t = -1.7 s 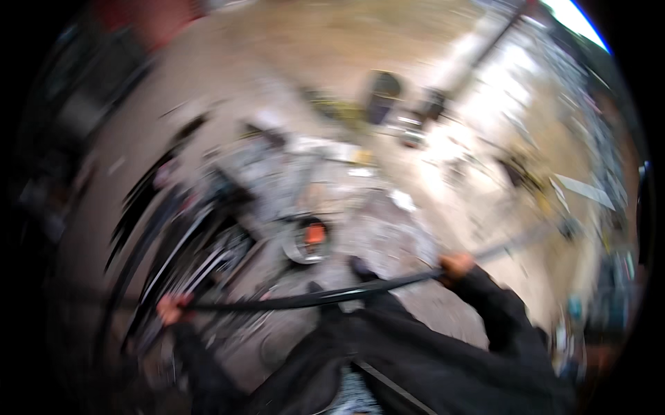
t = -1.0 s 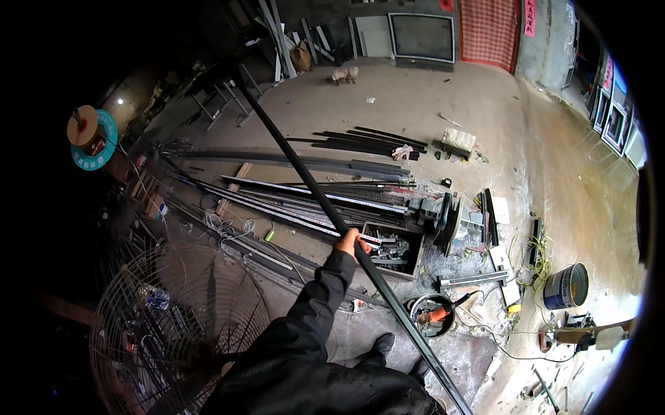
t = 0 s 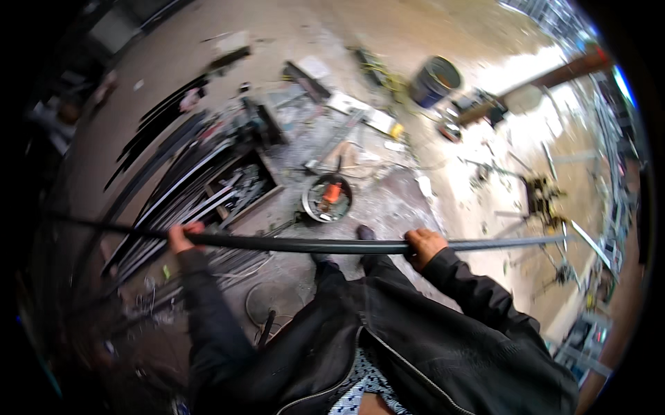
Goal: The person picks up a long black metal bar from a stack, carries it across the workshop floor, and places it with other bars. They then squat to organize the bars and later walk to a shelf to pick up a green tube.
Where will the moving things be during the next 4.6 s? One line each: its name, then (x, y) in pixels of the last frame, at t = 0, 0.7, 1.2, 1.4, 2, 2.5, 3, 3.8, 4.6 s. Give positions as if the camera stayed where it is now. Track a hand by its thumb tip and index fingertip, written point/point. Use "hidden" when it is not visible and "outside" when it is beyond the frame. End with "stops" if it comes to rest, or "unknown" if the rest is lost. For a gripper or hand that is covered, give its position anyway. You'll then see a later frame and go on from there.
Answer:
long black metal bar: (244, 243) (298, 238) (322, 237) (325, 243) (314, 240) (272, 236) (261, 204) (334, 101) (293, 21)
left hand: (178, 223)/(188, 226) (279, 224)/(295, 224) (182, 216)/(192, 223) (161, 215)/(170, 223) (154, 213)/(165, 218) (157, 214)/(167, 220) (157, 204)/(176, 200) (259, 105)/(268, 111) (282, 29)/(288, 34)
right hand: (408, 254)/(411, 243) (329, 241)/(332, 236) (495, 245)/(504, 224) (527, 246)/(541, 227) (525, 227)/(518, 222) (502, 240)/(511, 220) (494, 208)/(496, 205) (474, 123)/(471, 113) (447, 44)/(451, 41)

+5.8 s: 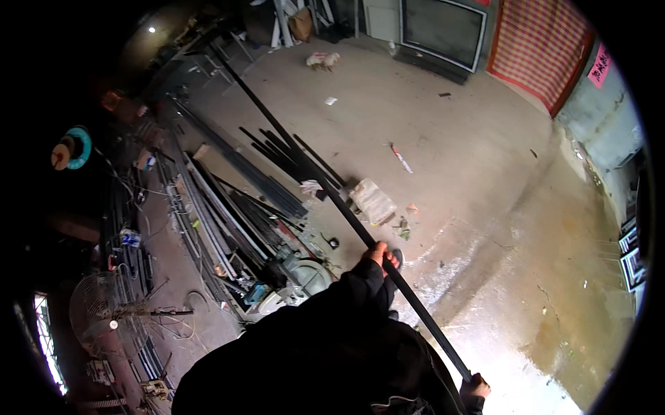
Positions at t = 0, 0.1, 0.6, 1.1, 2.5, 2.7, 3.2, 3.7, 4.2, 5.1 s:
long black metal bar: (338, 202) (348, 187) (329, 107) (330, 81) (265, 121) (263, 117) (254, 112) (254, 125) (248, 114) (257, 116)
left hand: (385, 242)/(384, 251) (393, 222)/(393, 231) (400, 153)/(403, 163) (399, 120)/(401, 126) (299, 135)/(302, 139) (300, 134)/(303, 138) (288, 127)/(292, 131) (280, 131)/(282, 134) (275, 120)/(276, 123) (263, 116)/(268, 119)
right hand: (470, 372)/(472, 384) (480, 355)/(482, 366) (498, 283)/(502, 286) (508, 231)/(506, 234) (392, 199)/(401, 201) (388, 194)/(398, 196) (377, 185)/(387, 186) (369, 193)/(376, 194) (370, 184)/(376, 184) (361, 176)/(367, 175)

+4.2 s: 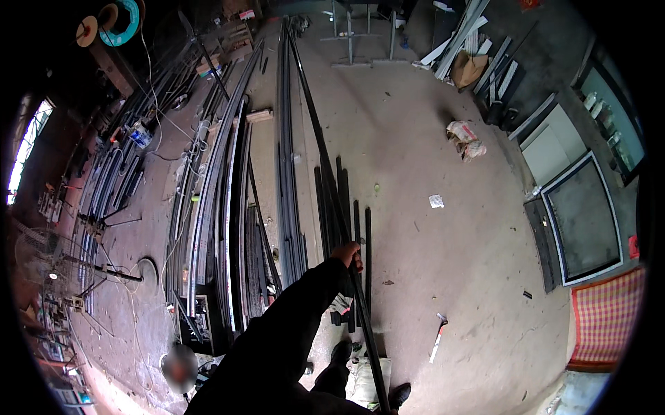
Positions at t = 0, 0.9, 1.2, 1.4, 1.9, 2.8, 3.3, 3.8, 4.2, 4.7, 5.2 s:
long black metal bar: (329, 182) (335, 193) (348, 229) (346, 215) (306, 174) (306, 192) (295, 207) (296, 208) (293, 210) (272, 248) (258, 274)
left hand: (358, 245)/(354, 251) (347, 220)/(349, 232) (342, 261)/(352, 275) (349, 313)/(363, 323) (349, 301)/(351, 306) (339, 299)/(341, 304) (314, 290)/(318, 295) (316, 289)/(320, 295) (312, 291)/(315, 296) (287, 302)/(281, 305) (267, 312)/(264, 315)
right hand: (380, 411)/(385, 410) (380, 402)/(386, 402) (387, 362)/(398, 364) (374, 332)/(384, 335) (340, 323)/(345, 308) (331, 276)/(329, 287) (304, 266)/(306, 276) (305, 268)/(307, 275) (301, 268)/(302, 276) (337, 295)/(337, 296) (362, 314)/(363, 315)

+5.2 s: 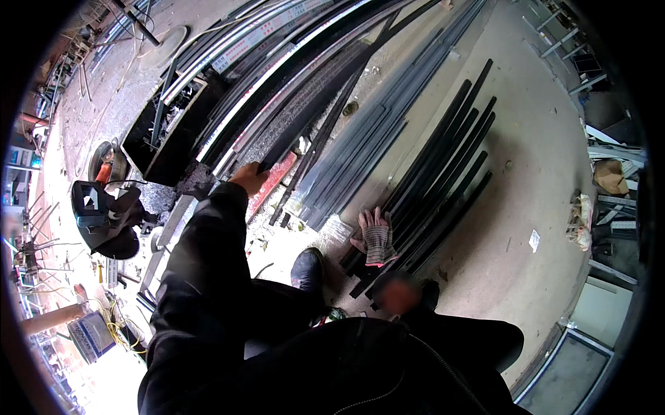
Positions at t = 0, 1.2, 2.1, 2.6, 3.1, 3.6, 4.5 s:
long black metal bar: (332, 88) (297, 92) (344, 47) stops
left hand: (271, 170)/(262, 172) (240, 159)/(233, 163) (242, 186)/(239, 180) (237, 174)/(246, 166) (368, 278)/(369, 261) (360, 284)/(355, 266) (365, 278)/(358, 260)
right hand: (386, 287)/(384, 289) (380, 304)/(383, 300) (381, 292)/(381, 293) (404, 283)/(404, 279) (445, 281)/(440, 290) (413, 287)/(415, 281) (412, 295)/(415, 288)

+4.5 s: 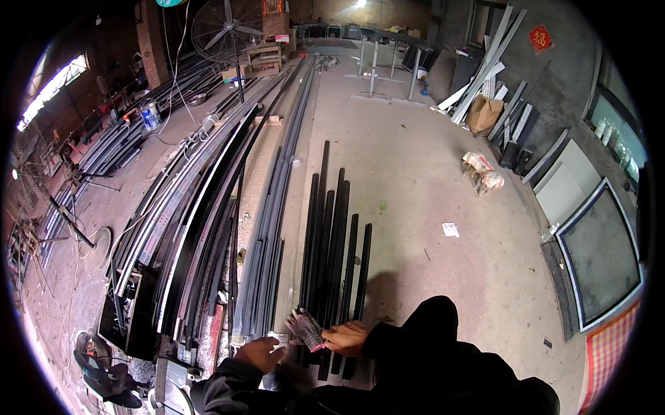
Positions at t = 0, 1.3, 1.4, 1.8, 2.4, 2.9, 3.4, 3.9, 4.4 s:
left hand: (284, 350)/(277, 344) (281, 351)/(274, 345) (280, 350)/(273, 345) (282, 349)/(275, 345) (286, 346)/(279, 342) (289, 331)/(287, 334) (303, 332)/(300, 331) (301, 326)/(297, 318) (306, 331)/(301, 322)
right hand: (331, 343)/(334, 338) (334, 346)/(335, 340) (334, 345)/(336, 340) (335, 344)/(337, 338) (336, 345)/(337, 338) (332, 346)/(335, 338) (332, 346)/(339, 337) (334, 342)/(339, 337) (353, 329)/(356, 326)

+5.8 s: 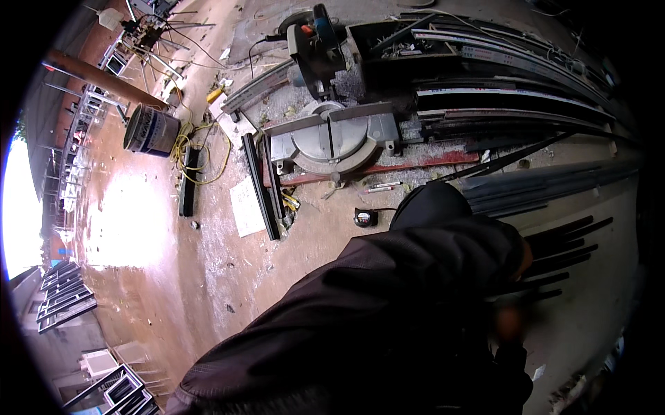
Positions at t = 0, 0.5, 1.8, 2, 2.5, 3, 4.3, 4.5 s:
left hand: (510, 283)/(508, 270) (512, 282)/(513, 267) (465, 308)/(462, 301) (539, 289)/(530, 283) (612, 272)/(604, 268) unknown
right hand: (503, 311)/(504, 305) (534, 332)/(536, 328) (511, 349)/(504, 350) (546, 378)/(538, 376) outside outside unknown

